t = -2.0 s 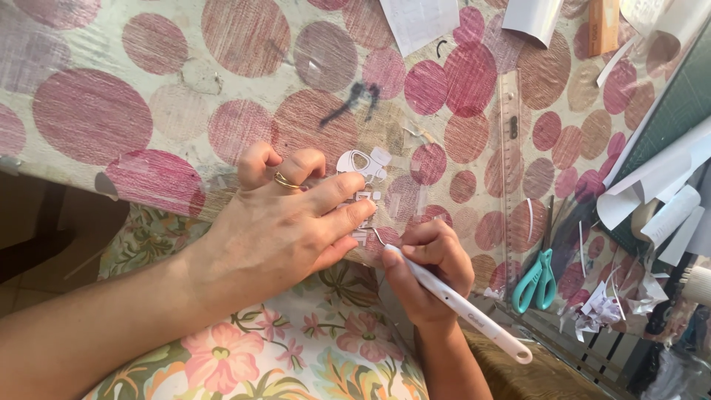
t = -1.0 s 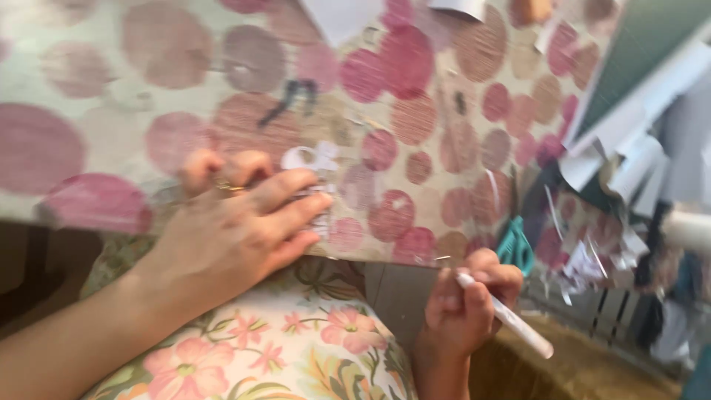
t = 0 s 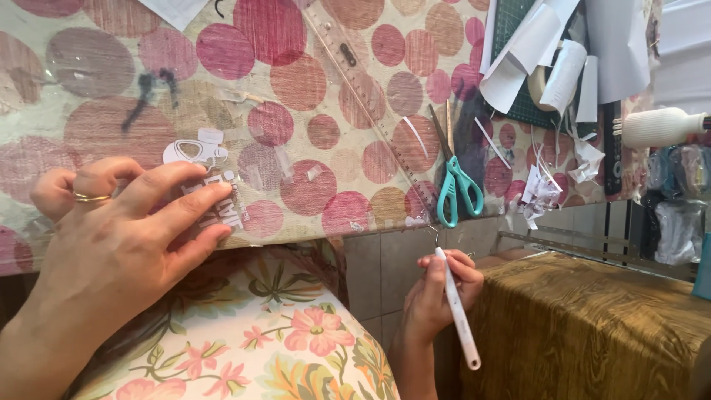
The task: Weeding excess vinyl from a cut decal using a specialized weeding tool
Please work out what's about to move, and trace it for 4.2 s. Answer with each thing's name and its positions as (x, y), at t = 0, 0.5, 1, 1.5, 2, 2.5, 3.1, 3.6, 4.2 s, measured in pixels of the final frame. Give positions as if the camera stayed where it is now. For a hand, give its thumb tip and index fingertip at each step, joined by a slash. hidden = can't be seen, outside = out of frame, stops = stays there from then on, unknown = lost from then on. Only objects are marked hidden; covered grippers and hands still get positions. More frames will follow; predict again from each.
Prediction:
white weeding tool with metal hook: (454, 300) (410, 295) (355, 245) (332, 217) (326, 216) (327, 215) (327, 218) (320, 228) (324, 221)
left hand: (218, 230)/(221, 190) (223, 236)/(213, 175) (220, 236)/(221, 190) (210, 230)/(212, 198) (210, 225)/(217, 200) stops
right hand: (439, 260)/(450, 267) (382, 256)/(404, 256) (296, 217)/(310, 212) (270, 194)/(290, 199) (268, 194)/(287, 197) (268, 195)/(289, 197) (270, 198)/(295, 203) (264, 204)/(287, 208) (267, 198)/(289, 202)

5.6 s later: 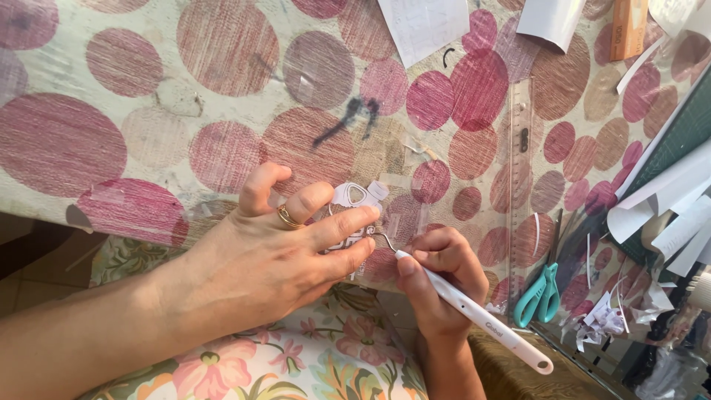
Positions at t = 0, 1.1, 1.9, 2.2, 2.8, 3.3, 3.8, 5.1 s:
white weeding tool with metal hook: (464, 303) (471, 309) (521, 365) (520, 378) outside (478, 316) (466, 308) (390, 328)
white skull and lettering decal on clear backing: (352, 229) (353, 230) (357, 234) (365, 236) (371, 244) (363, 237) (360, 227) (357, 247)
left hand: (344, 267)/(367, 247) (333, 266)/(367, 248) (334, 279)/(374, 254) (346, 286)/(381, 253) (353, 286)/(391, 256) (350, 276)/(365, 243) (350, 275)/(364, 237) (345, 285)/(370, 209)
right hand: (404, 259)/(423, 272) (406, 262)/(429, 277) (500, 331)/(507, 337) (509, 336)/(510, 350) (512, 352)/(525, 359) (416, 266)/(437, 277) (405, 259)/(427, 268) (371, 267)/(378, 261)

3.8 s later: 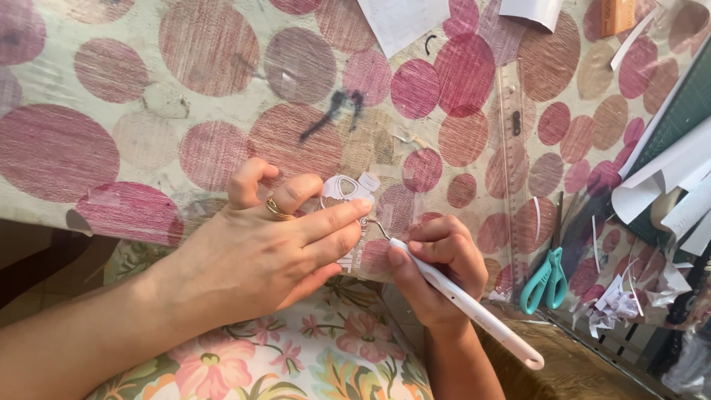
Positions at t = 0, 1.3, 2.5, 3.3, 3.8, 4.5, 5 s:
white weeding tool with metal hook: (458, 296) (383, 319) (369, 331) (360, 323) (366, 333) outside (435, 399)
white skull and lettering decal on clear backing: (345, 220) (342, 243) (302, 253) (294, 246) (292, 260) stops
left hand: (340, 268)/(352, 230) (335, 278)/(352, 201) (297, 235)/(308, 182) (289, 233)/(322, 176) (241, 222)/(298, 167) (300, 321)/(357, 267) (304, 334)/(363, 282)
right hand: (395, 250)/(418, 258) (362, 260)/(367, 253) (352, 268)/(346, 262) (345, 259)/(347, 255) (348, 269)/(355, 268) (392, 324)/(383, 305) (406, 312)/(409, 296)

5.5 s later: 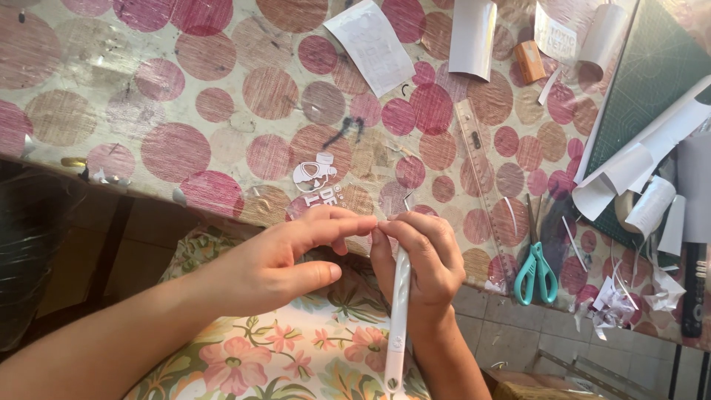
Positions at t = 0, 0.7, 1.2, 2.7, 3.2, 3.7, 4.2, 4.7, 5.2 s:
white weeding tool with metal hook: (400, 298) (399, 297) (422, 294) (398, 297) (398, 298) (385, 274) (370, 266) (361, 266) (353, 266)
white skull and lettering decal on clear backing: (320, 196) (320, 196) (320, 196) (320, 196) (320, 196) (316, 189) (309, 187) (302, 182) (301, 183)
left hand: (335, 272)/(379, 226) (341, 281)/(384, 226) (340, 277)/(380, 226) (340, 272)/(383, 234) (338, 262)/(376, 227) (317, 228)/(323, 222) (294, 229)/(316, 222) (298, 223)/(313, 215) (301, 226)/(314, 218)
right hand: (379, 228)/(386, 225) (388, 226)/(392, 224) (393, 227)/(395, 219) (384, 235)/(389, 233) (383, 237)/(388, 236) (369, 217)/(376, 218) (353, 222)/(347, 209) (347, 218)/(341, 205) (345, 220)/(340, 203)

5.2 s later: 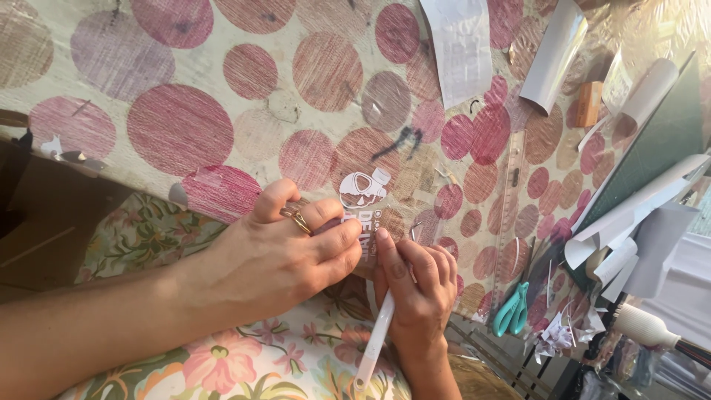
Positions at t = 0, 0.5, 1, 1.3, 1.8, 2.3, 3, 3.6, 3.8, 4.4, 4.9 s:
white weeding tool with metal hook: (386, 312) (383, 310) (398, 317) (410, 322) (461, 306) (455, 304) stops
left hand: (336, 256)/(352, 248) (334, 258)/(354, 245) (331, 257)/(350, 247) (330, 258)/(346, 250) (318, 255)/(357, 244) stops
right hand: (381, 253)/(382, 232) (375, 251)/(379, 230) (379, 256)/(381, 234) (396, 258)/(403, 242) (417, 262)/(432, 273) (406, 260)/(420, 278) stops

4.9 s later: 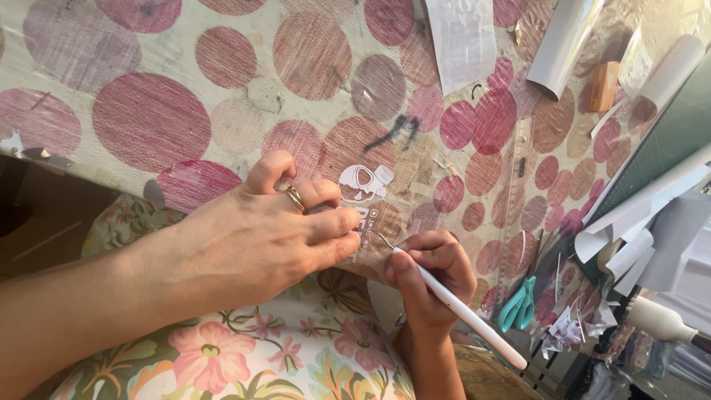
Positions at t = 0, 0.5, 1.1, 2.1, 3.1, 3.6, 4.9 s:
white weeding tool with metal hook: (453, 302) (459, 299) (400, 302) (401, 336) (382, 334) (365, 328) (511, 335)
white skull and lettering decal on clear backing: (355, 212) (355, 214) (362, 219) (367, 234) (366, 251) (361, 260) (409, 207)
left hand: (307, 250)/(349, 241) (305, 257)/(350, 245) (303, 245)/(349, 243) (309, 248)/(350, 253) (320, 273)/(335, 267) (321, 276)/(330, 254) (410, 191)/(395, 203)
right hand: (402, 254)/(420, 272) (419, 253)/(436, 250) (387, 241)/(385, 231) (406, 274)/(410, 276) (405, 286)/(402, 294) (385, 279)/(384, 282) (503, 293)/(500, 265)

